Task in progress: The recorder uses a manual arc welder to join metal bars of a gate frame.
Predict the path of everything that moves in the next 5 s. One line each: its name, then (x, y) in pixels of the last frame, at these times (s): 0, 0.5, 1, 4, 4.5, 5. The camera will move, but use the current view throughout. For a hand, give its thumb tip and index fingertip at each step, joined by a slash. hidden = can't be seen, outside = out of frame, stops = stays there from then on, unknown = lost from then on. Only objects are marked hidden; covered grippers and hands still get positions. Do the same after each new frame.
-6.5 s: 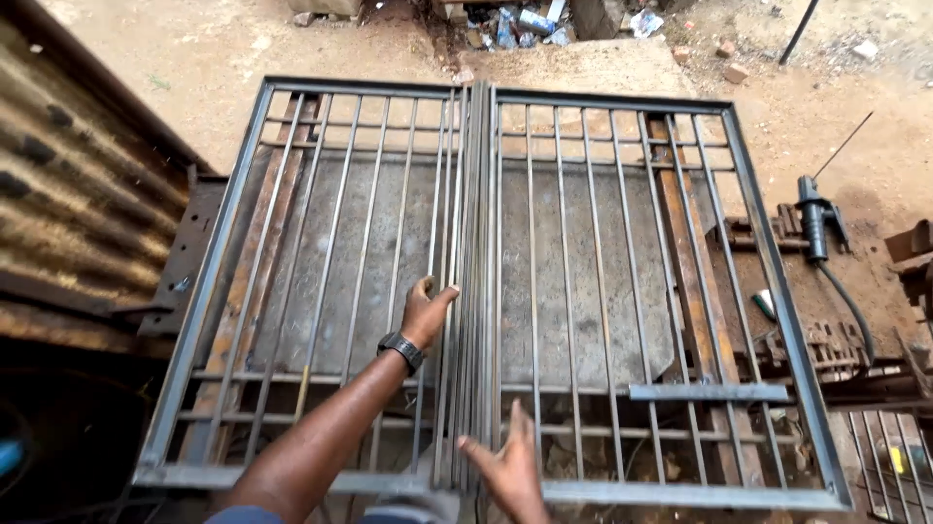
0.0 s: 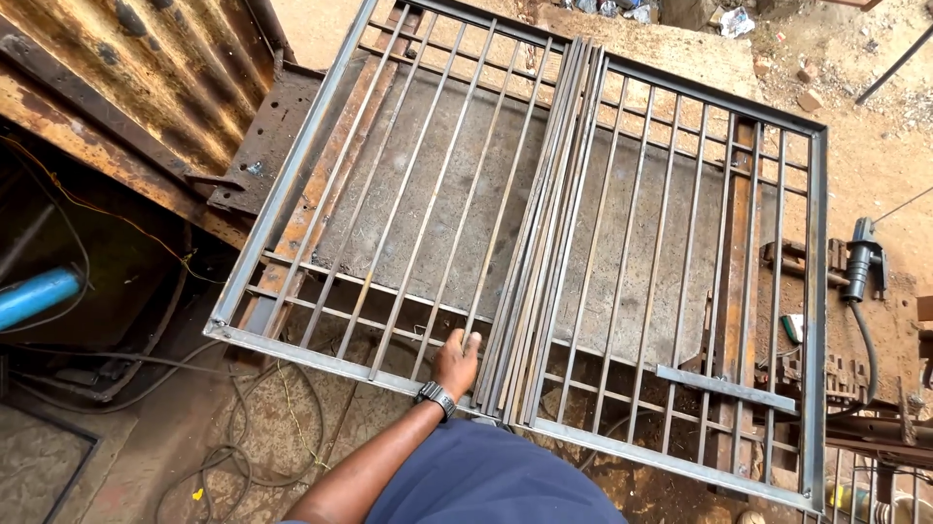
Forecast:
short grey angle iron piece: (725, 389) (725, 389) (725, 389) outside outside outside
long steel rod: (488, 204) (526, 215) (521, 231) (589, 196) stops
left hand: (475, 335)/(467, 343) (491, 338)/(486, 334) (487, 349)/(480, 343) unknown

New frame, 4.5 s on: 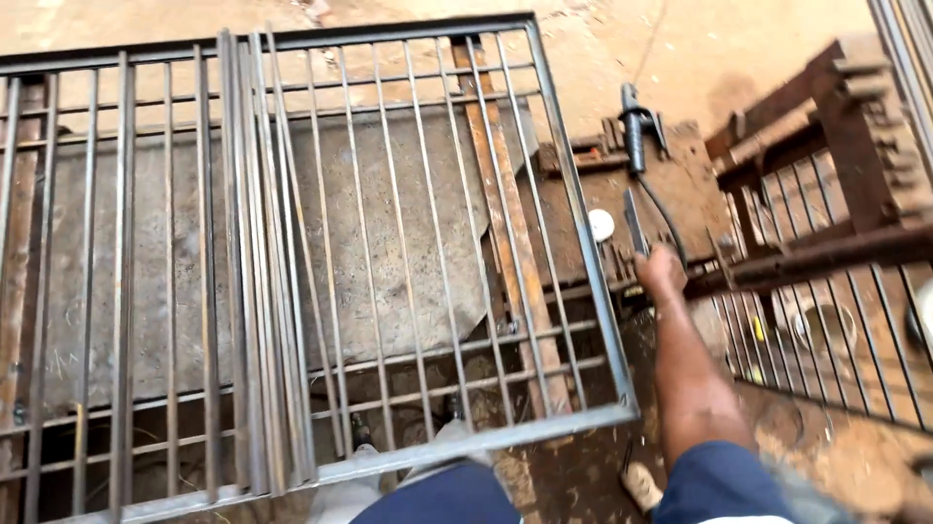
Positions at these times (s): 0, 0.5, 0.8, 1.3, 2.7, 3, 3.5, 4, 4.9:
short grey angle iron piece: (636, 226) (623, 189) (627, 263) stops
long steel rod: hidden hidden hidden hidden (340, 249) (494, 249) (540, 230) (539, 224) (545, 262)
right hand: (636, 254)/(651, 253) (623, 241)/(639, 227) (610, 295)/(630, 283) (341, 450)/(356, 425) (415, 363)/(408, 367) (523, 357)/(528, 341) (580, 349)/(588, 335) (577, 346)/(587, 335) (393, 404)/(385, 397)

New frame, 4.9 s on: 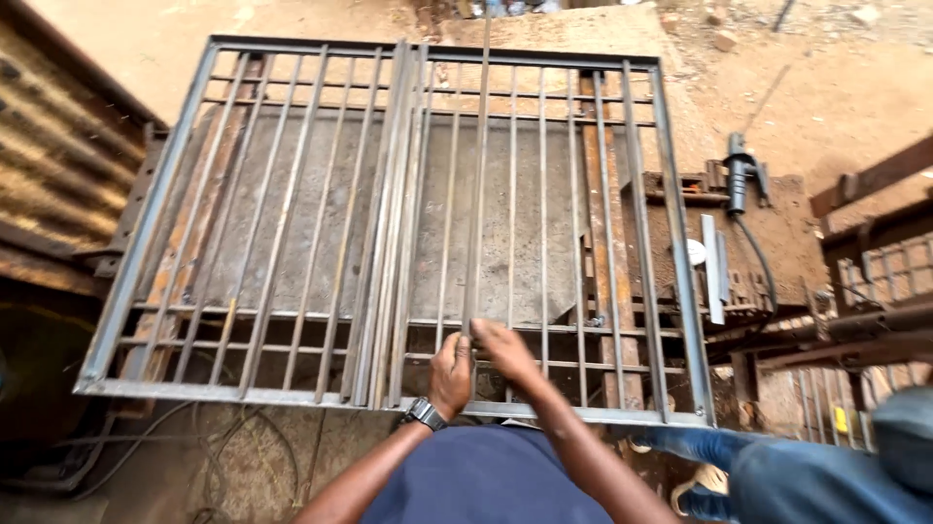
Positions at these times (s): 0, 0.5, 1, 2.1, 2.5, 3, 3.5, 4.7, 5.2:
long steel rod: (478, 182) (595, 223) (605, 222) (608, 229) stops
long steel rod: hidden hidden hidden (403, 204) (481, 205) (547, 224) (562, 220) (581, 215) (575, 228)
left hand: (465, 338)/(465, 336) (417, 348)/(396, 334) (397, 353)/(384, 345) (410, 344)/(403, 337) (475, 334)/(475, 343) (528, 327)/(524, 334) (564, 328)/(551, 321) (402, 341)/(401, 329) (440, 333)/(438, 330)
right hand: (483, 326)/(474, 323) (593, 336)/(597, 334) (606, 343)/(617, 338) (590, 345)/(620, 333) (484, 356)/(476, 345) (540, 344)/(529, 328) (565, 357)/(560, 339) (583, 375)/(598, 365) (458, 344)/(457, 337)

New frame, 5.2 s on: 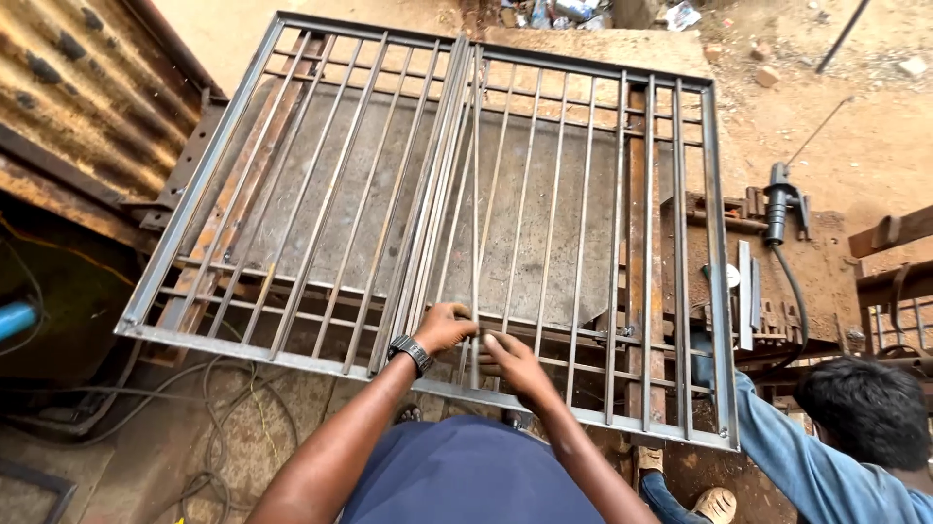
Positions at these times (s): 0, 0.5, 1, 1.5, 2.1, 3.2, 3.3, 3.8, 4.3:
long steel rod: (475, 233) (540, 209) (592, 240) (590, 235) (578, 235) (587, 246) stops
long steel rod: hidden hidden hidden hidden (448, 195) (557, 239) stops
left hand: (470, 328)/(468, 325) (426, 336)/(418, 313) (421, 337)/(416, 323) (426, 338)/(418, 326) (428, 306)/(431, 321) (542, 351)/(531, 354) (543, 352)/(534, 354) (441, 339)/(423, 323) (421, 345)/(400, 338)
right hand: (490, 341)/(487, 334) (536, 345)/(527, 346) (582, 356)/(592, 352) (572, 356)/(581, 351) (565, 354)/(577, 349) (521, 401)/(539, 391) (523, 403)/(537, 396) (494, 382)/(515, 361) (425, 344)/(423, 353)

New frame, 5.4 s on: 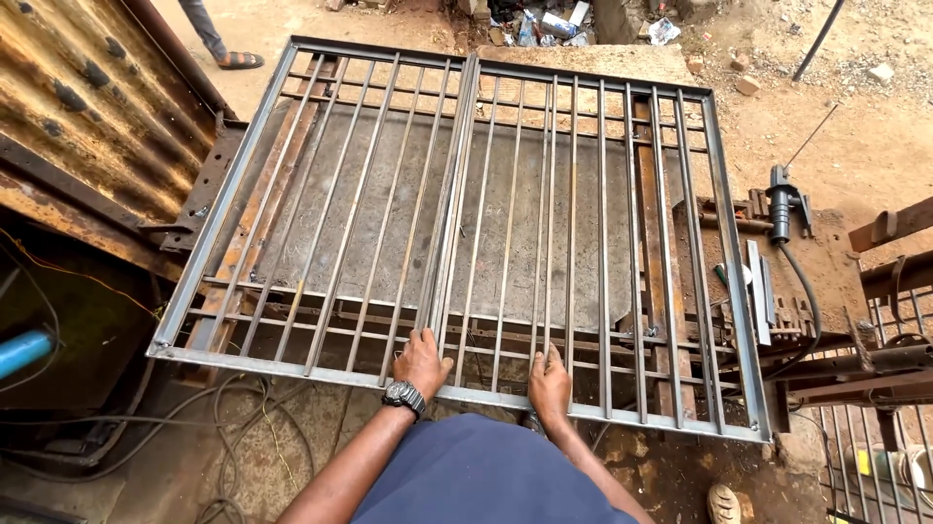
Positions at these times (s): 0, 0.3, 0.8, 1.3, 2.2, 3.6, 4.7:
bundle of steel rods: (452, 211) (452, 211) (452, 211) (452, 211) (452, 211) (452, 211) (450, 241)
long steel rod: (550, 233) (547, 235) (538, 232) (529, 250) stops
long steel rod: hidden hidden hidden (475, 216) (504, 229) (526, 262) (526, 262)
left hand: (449, 360)/(428, 341) (446, 360)/(428, 342) (443, 355)/(431, 348) (454, 344)/(451, 352) (492, 348)/(484, 351) (445, 387)/(432, 374) (440, 402)/(427, 378)
right hand: (539, 353)/(554, 343) (536, 353)/(551, 339) (532, 349)/(546, 337) (521, 360)/(535, 357) (522, 367)/(535, 365) (503, 396)/(519, 373) (473, 376)/(489, 364)

